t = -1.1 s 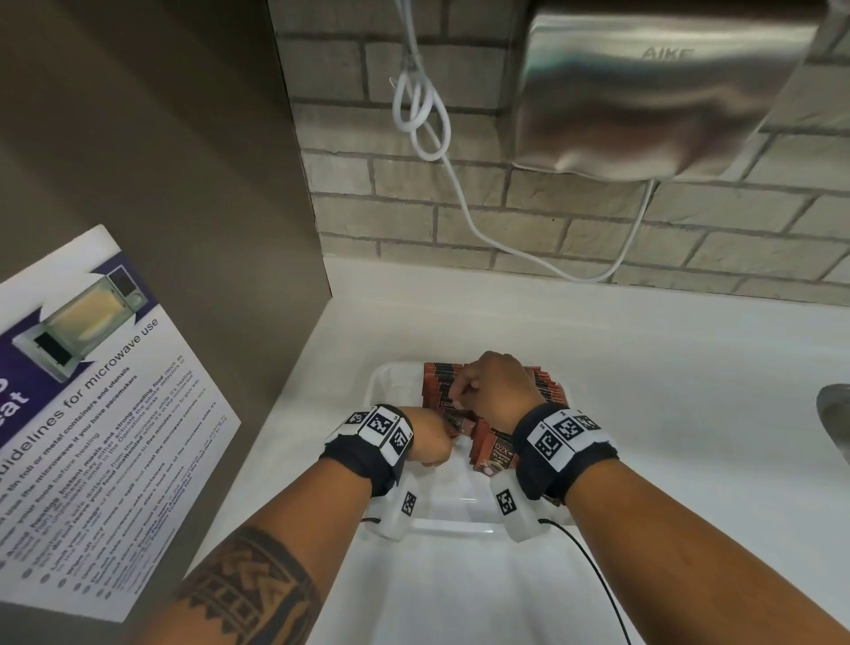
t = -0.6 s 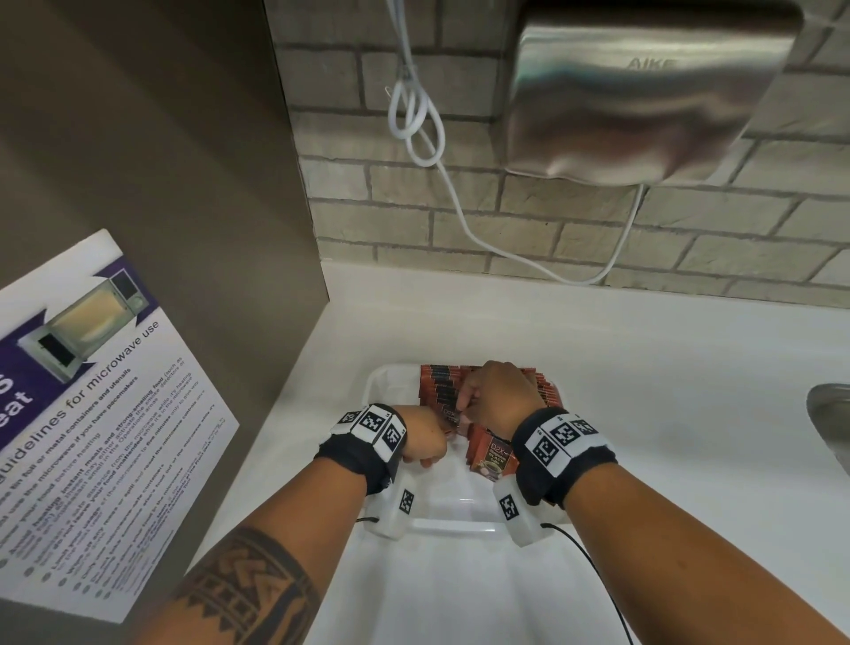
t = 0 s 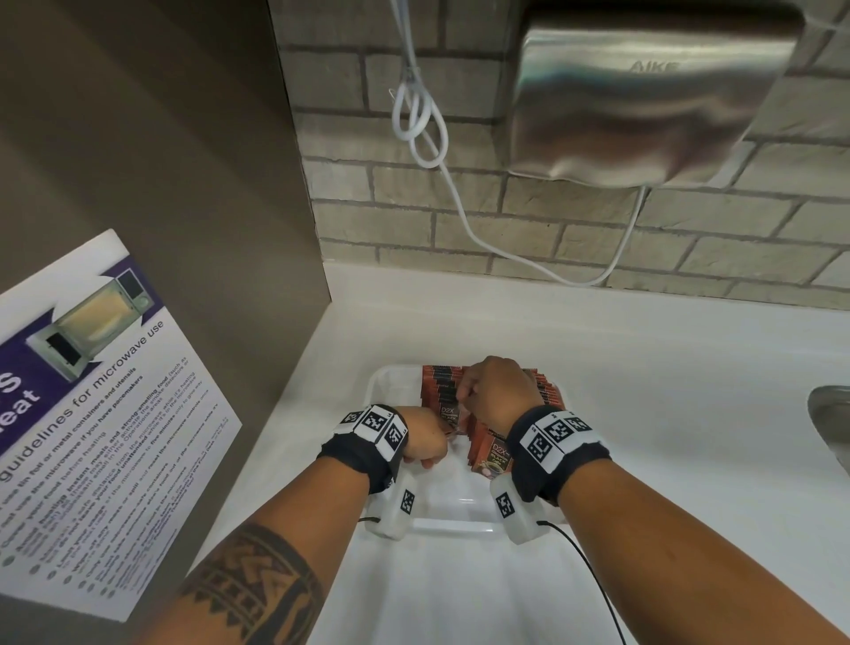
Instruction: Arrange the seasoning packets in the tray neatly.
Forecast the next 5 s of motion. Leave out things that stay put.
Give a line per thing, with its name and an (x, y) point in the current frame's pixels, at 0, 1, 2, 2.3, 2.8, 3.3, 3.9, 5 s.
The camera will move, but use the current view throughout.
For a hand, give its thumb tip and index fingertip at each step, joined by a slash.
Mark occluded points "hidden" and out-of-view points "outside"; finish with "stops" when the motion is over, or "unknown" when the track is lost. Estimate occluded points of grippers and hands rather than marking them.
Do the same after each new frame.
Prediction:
small bunch of red-orange seasoning packets: (453, 419) (442, 388) (452, 421) (452, 421) (432, 414) (434, 386) (446, 424) (443, 419)
left hand: (428, 458)/(436, 453) (451, 405)/(453, 400) (432, 459)/(429, 460) (431, 456)/(434, 456) (450, 428)/(441, 423) (449, 409)/(451, 395) (430, 462)/(410, 464) (447, 442)/(453, 444)
right hand: (469, 402)/(458, 406) (461, 366)/(463, 364) (461, 403)/(453, 415) (464, 397)/(455, 409) (447, 407)/(449, 402) (454, 379)/(457, 377) (466, 403)/(458, 417) (451, 396)/(453, 394)

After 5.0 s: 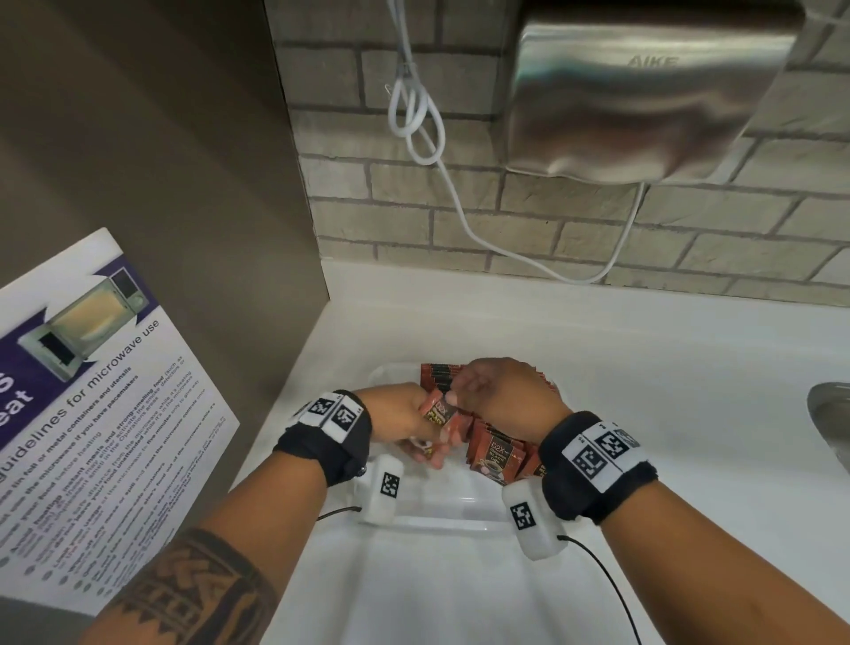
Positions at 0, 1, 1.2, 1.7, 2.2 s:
left hand: (445, 440)/(451, 442) (440, 462)/(451, 446) (440, 462)/(453, 444) (443, 459)/(445, 457) (390, 377)/(396, 373)
right hand: (449, 395)/(451, 393) (460, 410)/(451, 421) (462, 412)/(455, 428) (457, 417)/(453, 410) (561, 392)/(551, 394)

